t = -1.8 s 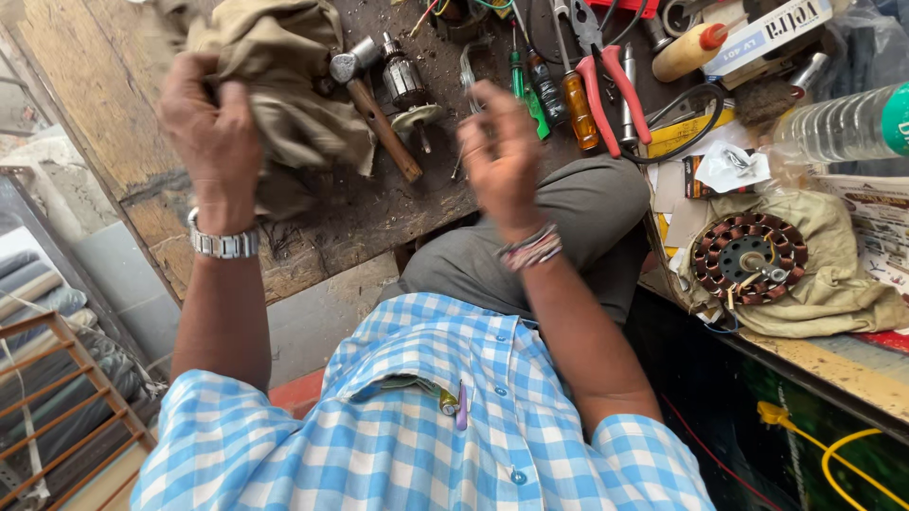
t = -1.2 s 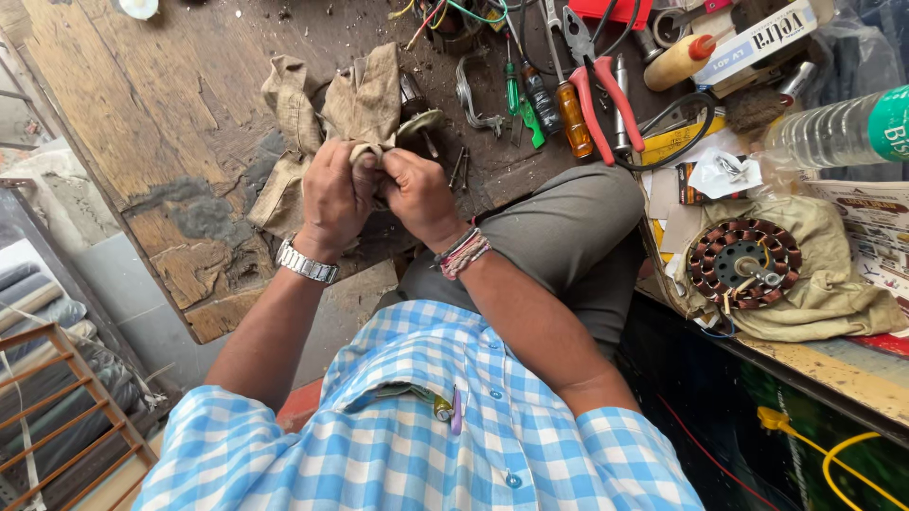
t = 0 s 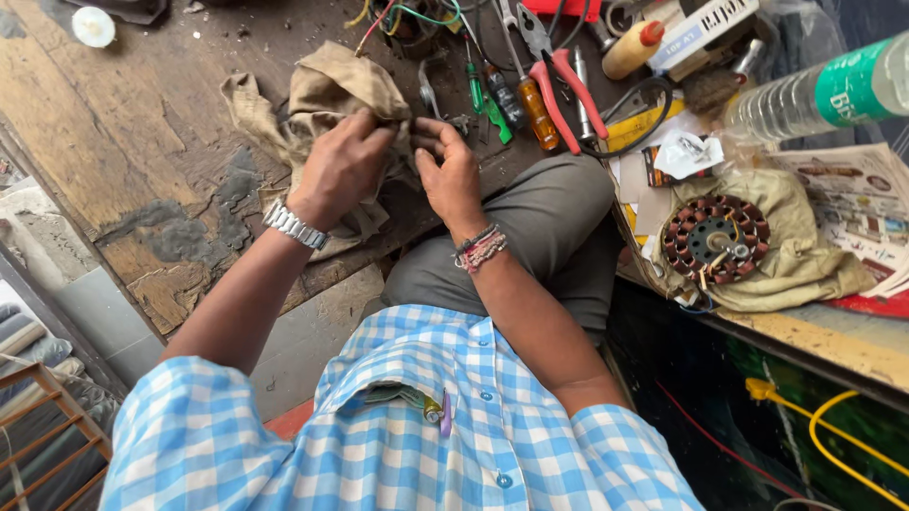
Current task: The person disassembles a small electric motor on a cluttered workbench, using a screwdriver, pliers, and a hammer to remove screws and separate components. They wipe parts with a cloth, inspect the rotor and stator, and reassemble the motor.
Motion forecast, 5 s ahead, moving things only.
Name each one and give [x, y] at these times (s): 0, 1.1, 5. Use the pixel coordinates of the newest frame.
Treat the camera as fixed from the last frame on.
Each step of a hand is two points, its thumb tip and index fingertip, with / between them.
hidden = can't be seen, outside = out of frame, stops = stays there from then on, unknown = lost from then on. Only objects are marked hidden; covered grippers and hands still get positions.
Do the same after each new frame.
khaki cloth rag: [324, 121] [266, 172] [266, 172]
left hand: [384, 151]/[389, 137] [245, 136]/[220, 111] outside
right hand: [418, 148]/[420, 120] [390, 144]/[396, 137] [389, 146]/[392, 142]

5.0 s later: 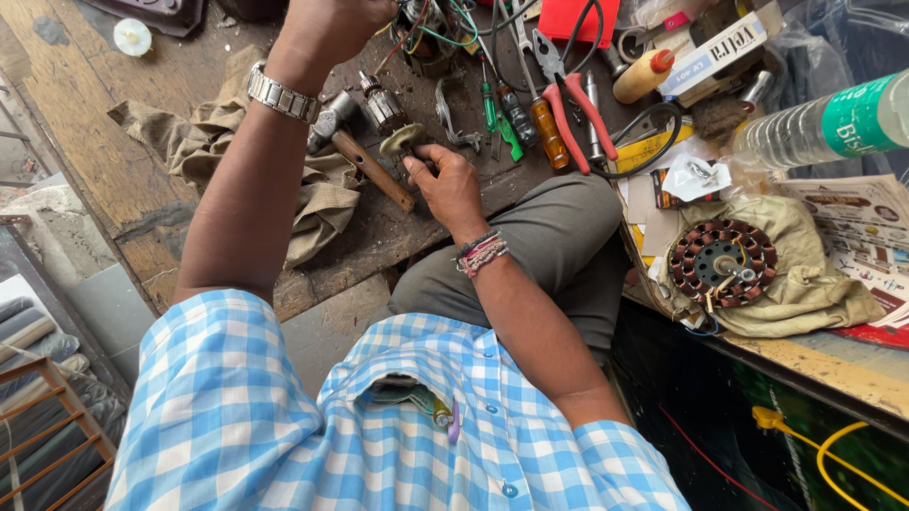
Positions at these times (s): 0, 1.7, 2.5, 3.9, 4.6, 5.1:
right hand: [407, 160]/[410, 156] [405, 163]/[409, 155] [425, 153]/[431, 166] [486, 169]/[481, 154] [499, 169]/[483, 132] [488, 166]/[476, 131]

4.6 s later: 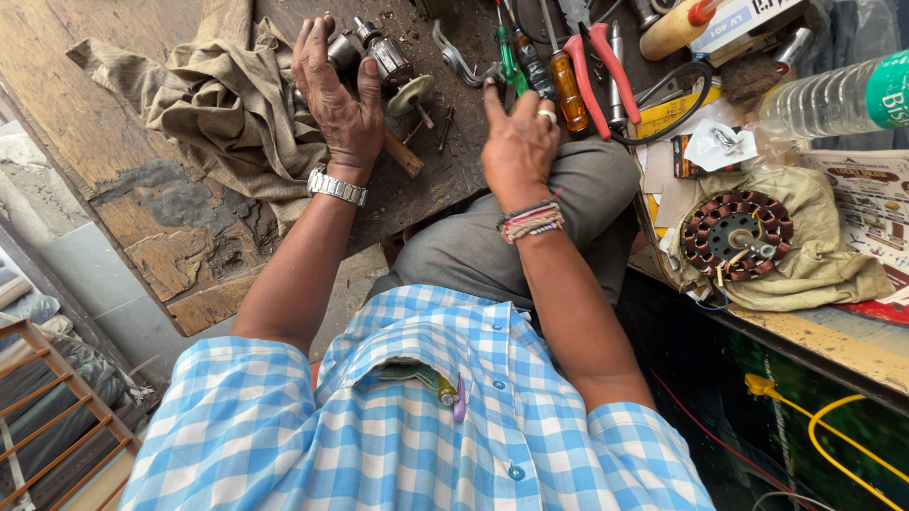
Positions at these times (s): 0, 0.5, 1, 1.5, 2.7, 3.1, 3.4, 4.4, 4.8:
khaki cloth rag: [227, 114] [227, 114] [227, 114] [227, 114] [279, 115] [207, 121] stops
motor rotor with fan disc: [389, 62] [389, 62] [389, 62] [389, 62] [389, 62] [389, 62] [386, 62] [428, 46] [431, 54]
left hand: [371, 60]/[323, 24] [366, 59]/[317, 22] [367, 59]/[321, 22] [337, 66]/[285, 22] [229, 89]/[235, 91] [316, 92]/[305, 89] [415, 58]/[347, 39] [420, 62]/[417, 35] [427, 71]/[425, 38]
right hand: [506, 129]/[491, 87] [495, 125]/[484, 85] [498, 145]/[483, 110] [518, 132]/[501, 108] [365, 186]/[348, 170] [487, 97]/[491, 91] [468, 109]/[477, 70] [471, 93]/[482, 61] [467, 91]/[471, 70]

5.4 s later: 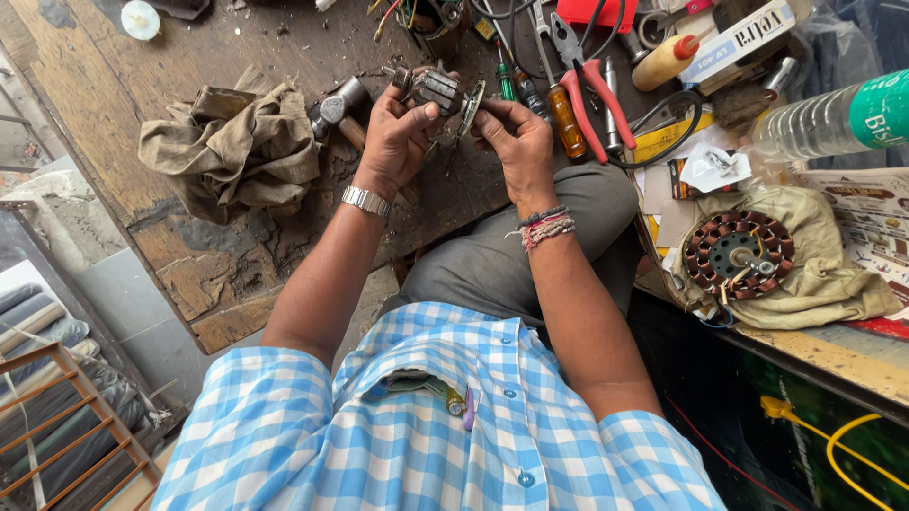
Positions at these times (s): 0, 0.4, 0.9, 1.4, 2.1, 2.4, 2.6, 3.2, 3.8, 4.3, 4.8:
motor rotor with fan disc: [438, 91] [446, 98] [443, 109] [439, 103] [428, 90] [412, 76] [411, 74] [431, 94] [442, 102] [470, 93] [452, 100]
left hand: [434, 107]/[430, 71] [440, 119]/[436, 74] [436, 127]/[436, 81] [434, 116]/[428, 82] [419, 99]/[412, 86] [402, 87]/[399, 81] [398, 80]/[398, 75] [421, 90]/[428, 77] [436, 102]/[425, 81] [436, 108]/[443, 80] [440, 106]/[453, 84]
right hand: [479, 116]/[478, 105] [487, 118]/[485, 112] [483, 122]/[482, 119] [478, 125]/[479, 116] [476, 121]/[481, 110] [494, 132]/[500, 123] [478, 163]/[480, 149] [487, 140]/[491, 132] [437, 156]/[477, 102] [489, 125]/[479, 109] [441, 150]/[477, 112]

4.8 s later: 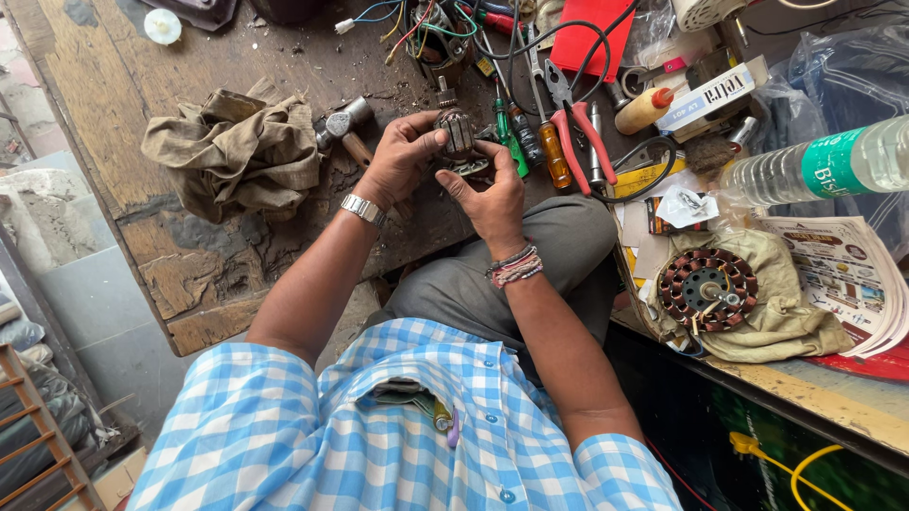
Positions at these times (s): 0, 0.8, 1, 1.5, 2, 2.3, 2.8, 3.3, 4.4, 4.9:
motor rotor with fan disc: [456, 132] [458, 136] [458, 135] [460, 132] [452, 115] [453, 110] [451, 114] stops
left hand: [443, 136]/[455, 117] [444, 134]/[458, 119] [445, 136]/[455, 118] [438, 136]/[459, 121] [439, 118]/[437, 100] stops
right hand: [441, 177]/[476, 145] [437, 180]/[477, 149] [439, 179]/[477, 149] [480, 164]/[464, 147] [505, 140]/[485, 139] [511, 144]/[516, 125] [566, 137]/[490, 141] [569, 137]/[487, 141] [564, 134]/[486, 136] [560, 136]/[485, 144]

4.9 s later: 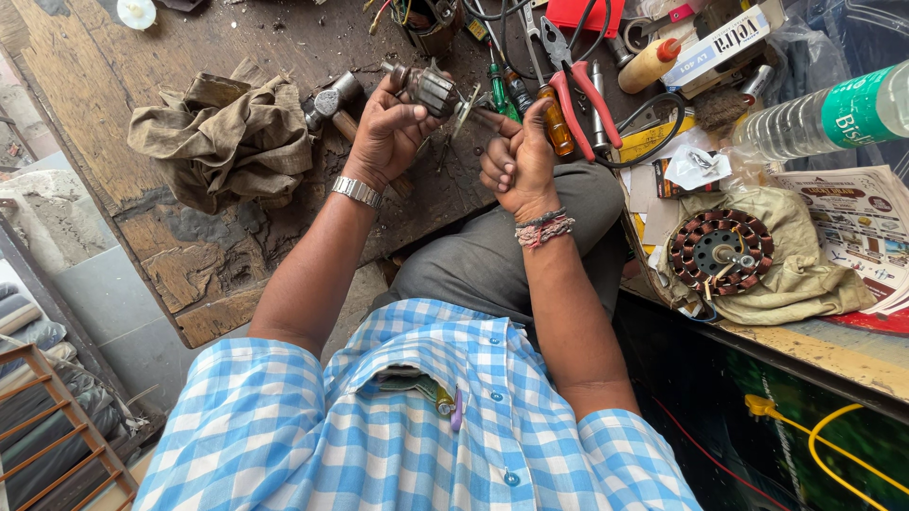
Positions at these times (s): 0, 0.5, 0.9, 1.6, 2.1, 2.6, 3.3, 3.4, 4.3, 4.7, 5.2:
motor rotor with fan disc: [433, 94] [456, 157] [456, 165] [428, 92] [436, 100] [437, 100] [438, 107] [436, 104] [430, 118] [437, 111] [478, 104]
left hand: [420, 109]/[421, 74] [447, 148]/[462, 139] [452, 154]/[465, 150] [421, 104]/[426, 74] [434, 120]/[434, 75] [433, 120]/[434, 75] [428, 123]/[435, 84] [425, 113]/[432, 85] [417, 104]/[440, 96] [425, 100]/[438, 91] [430, 107]/[444, 87]
right hand: [552, 103]/[474, 119] [571, 105]/[498, 119] [548, 103]/[501, 142] [573, 102]/[489, 108] [566, 98]/[482, 117] [564, 100]/[481, 118] [603, 110]/[539, 130] [599, 111]/[541, 132] [573, 106]/[521, 130] [485, 114]/[480, 119] [503, 111]/[484, 111]

